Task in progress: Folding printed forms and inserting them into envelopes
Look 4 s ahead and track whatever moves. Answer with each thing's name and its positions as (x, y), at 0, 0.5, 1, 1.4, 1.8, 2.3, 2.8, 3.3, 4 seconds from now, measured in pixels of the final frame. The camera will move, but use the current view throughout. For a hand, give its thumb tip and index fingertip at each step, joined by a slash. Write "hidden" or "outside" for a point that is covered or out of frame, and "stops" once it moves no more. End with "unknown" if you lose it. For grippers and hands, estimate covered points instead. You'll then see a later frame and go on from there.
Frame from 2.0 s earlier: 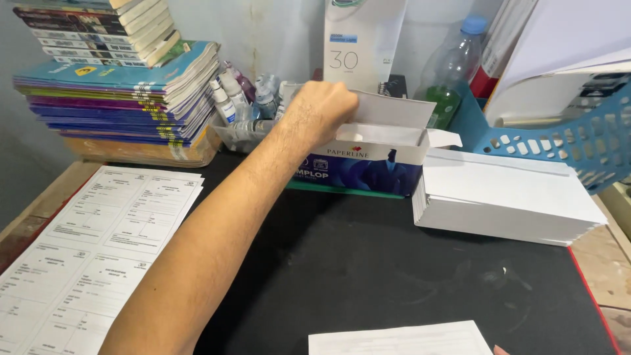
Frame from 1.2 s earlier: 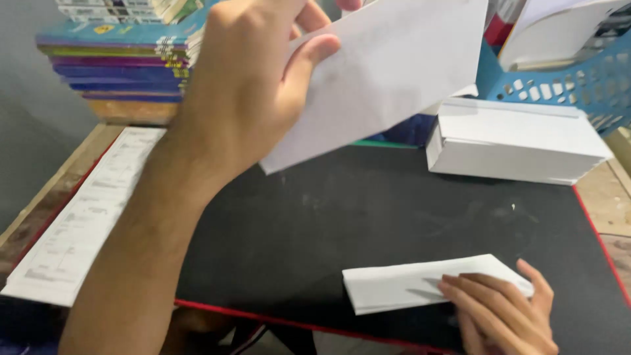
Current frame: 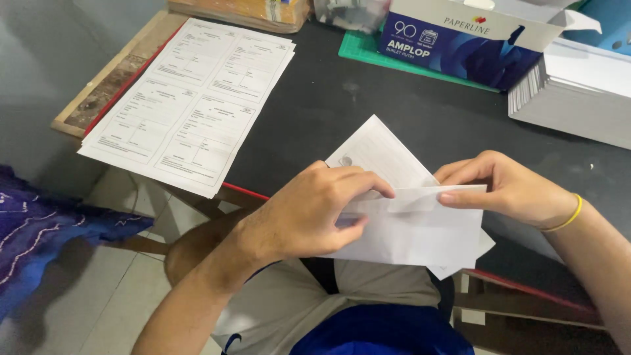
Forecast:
white envelope: (406, 227) (406, 221) (410, 225) (394, 231) (411, 244) (403, 237) (394, 232) (378, 241) (383, 249)
folded printed form: (406, 189) (414, 183) (415, 186) (418, 189) (487, 238) (485, 240) (483, 241) (476, 161) (444, 203)
left hand: (362, 220)/(388, 200) (368, 189)/(370, 188) (386, 213)/(377, 188) (358, 171)/(372, 178) (390, 166)/(402, 191) (448, 265)/(421, 209) (429, 236)/(418, 221) (388, 225)/(408, 229) (411, 244)/(406, 242)
right hand: (441, 202)/(433, 215) (449, 189)/(435, 201) (450, 190)/(439, 206) (459, 199)/(429, 206) (432, 222)/(438, 244) (431, 206)/(414, 213) (429, 202)/(431, 232) (512, 164)/(502, 140) (439, 195)/(419, 184)

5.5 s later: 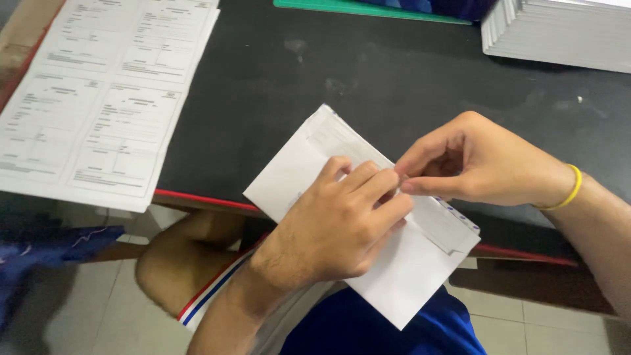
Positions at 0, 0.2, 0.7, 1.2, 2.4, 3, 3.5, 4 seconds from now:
white envelope: (363, 219) (364, 220) (370, 207) (366, 144) (323, 113) (335, 127) (465, 127) hidden
folded printed form: (389, 182) (387, 191) (390, 191) (363, 149) hidden hidden hidden hidden
left hand: (400, 214)/(393, 210) (390, 211)/(395, 207) (386, 211)/(395, 211) (406, 162)/(397, 162) (279, 138)/(212, 49) (204, 136)/(229, 117) (357, 196)/(304, 39) (518, 96)/outside
right hand: (402, 192)/(390, 188) (400, 195)/(388, 188) (399, 192)/(412, 189) (464, 130)/(456, 118) (444, 98)/(446, 65) (469, 94)/(452, 70) (559, 57)/(552, 23) unknown

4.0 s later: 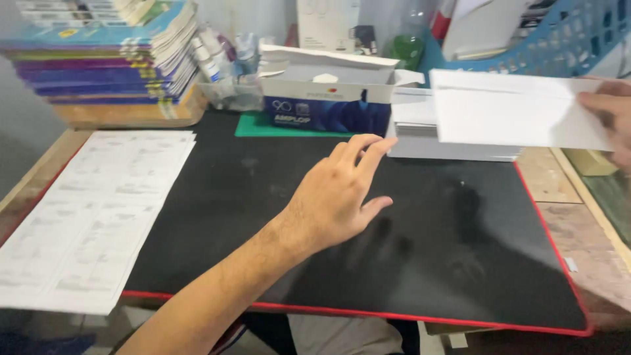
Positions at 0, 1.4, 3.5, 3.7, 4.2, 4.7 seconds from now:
printed form sheet: (94, 202) (94, 202) (94, 202) (105, 214) (189, 200) (224, 235)
left hand: (386, 204)/(388, 144) (402, 140)/(403, 138) (72, 335)/(98, 293) (54, 314)/(64, 293) outside (82, 280)/(54, 246)

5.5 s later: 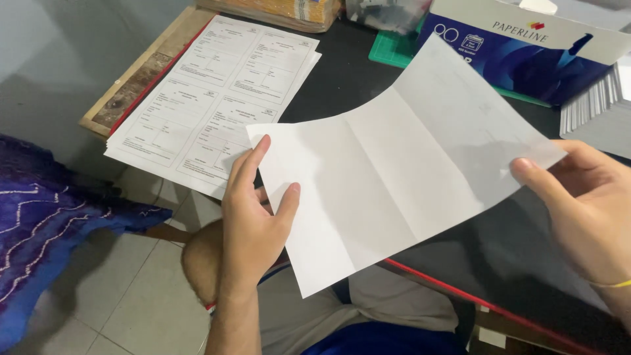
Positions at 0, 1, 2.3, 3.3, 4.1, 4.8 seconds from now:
printed form sheet: (386, 177) (365, 263) (341, 314) (339, 304) (341, 311) (377, 250)
left hand: (292, 184)/(269, 138) (314, 274)/(298, 196) (310, 282)/(321, 262) (319, 286)/(334, 269) (322, 290)/(337, 273) (246, 277)/(244, 259)
right hand: (519, 161)/(519, 152) (385, 317)/(385, 221) (355, 282)/(357, 291) (351, 281)/(353, 280) (349, 286)/(349, 283) (462, 148)/(467, 167)

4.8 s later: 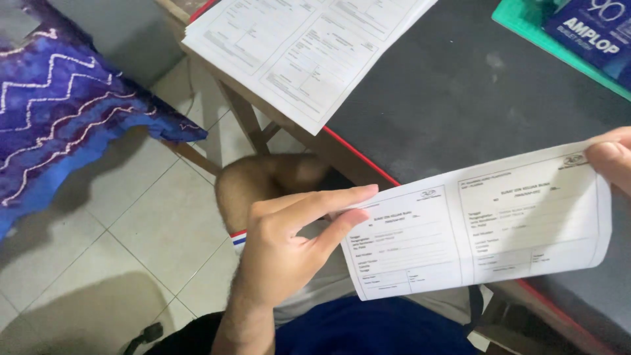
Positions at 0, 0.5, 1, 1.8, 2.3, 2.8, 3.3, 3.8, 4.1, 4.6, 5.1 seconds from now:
printed form sheet: (463, 227) (461, 230) (457, 232) (557, 176) (557, 156) (548, 160) (545, 157) (542, 151) (537, 152) (539, 157) (544, 164)
left hand: (364, 213)/(369, 193) (354, 215)/(360, 197) (359, 206)/(367, 187) (507, 98)/(523, 89) (506, 91)/(523, 78) (483, 97)/(505, 96) (491, 115)/(511, 87) (484, 148)/(501, 101) (499, 153)/(520, 127) (511, 172)/(492, 151) (500, 203)/(502, 147)
right hand: (591, 145)/(577, 169) (563, 139)/(555, 162) (573, 152)/(574, 149) outside outside/(615, 135) (619, 141)/(593, 140) (599, 178)/(583, 142) (563, 185)/(586, 141) (546, 175)/(598, 151) (518, 186)/(618, 177) (508, 204)/(599, 183)

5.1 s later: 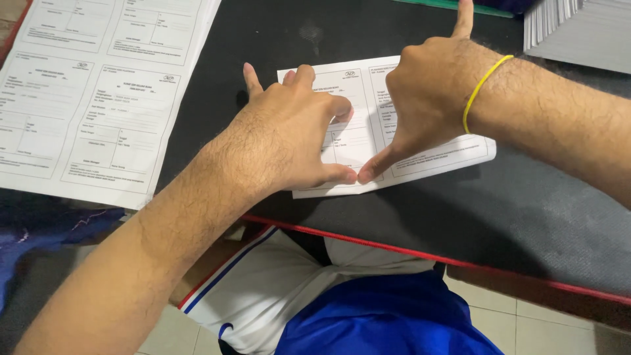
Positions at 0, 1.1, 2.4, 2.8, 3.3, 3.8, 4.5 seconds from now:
left hand: (357, 185)/(338, 124) (318, 205)/(344, 117) (301, 214)/(347, 116) (301, 215)/(345, 116) (379, 170)/(337, 130) (369, 139)/(338, 131) (354, 194)/(342, 122)
right hand: (359, 187)/(436, 118) (477, 189)/(426, 86) (436, 195)/(449, 119) (482, 183)/(431, 86) (382, 187)/(464, 122) (374, 124)/(450, 103) (385, 193)/(456, 118)

